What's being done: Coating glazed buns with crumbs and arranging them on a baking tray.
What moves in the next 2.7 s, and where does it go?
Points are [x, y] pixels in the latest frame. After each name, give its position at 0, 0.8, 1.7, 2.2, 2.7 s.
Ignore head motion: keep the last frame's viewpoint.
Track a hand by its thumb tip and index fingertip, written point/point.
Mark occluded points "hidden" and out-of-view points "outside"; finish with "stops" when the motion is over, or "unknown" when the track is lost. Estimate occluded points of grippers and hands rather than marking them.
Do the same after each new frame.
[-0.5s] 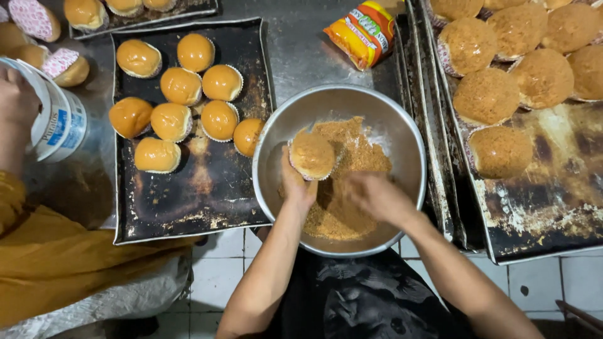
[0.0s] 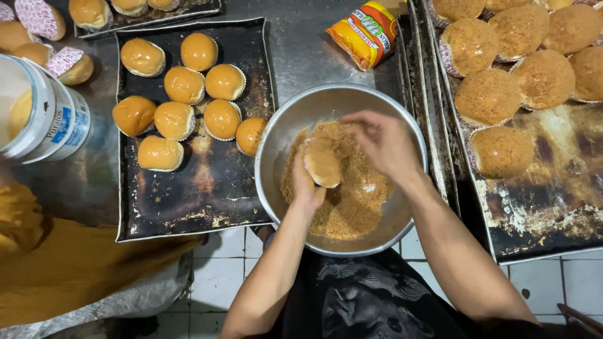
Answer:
crumb-coated bun in paper liner: [322, 164] [329, 170] [314, 157] [326, 161] [306, 150]
left hand: [301, 147]/[314, 142] [320, 150]/[334, 153] [292, 152]/[305, 148] [305, 144]/[311, 142] [287, 141]/[297, 135]
right hand: [354, 135]/[344, 123] [364, 170]/[360, 159] [348, 209]/[345, 199] [380, 167]/[371, 149] [369, 184]/[364, 155]

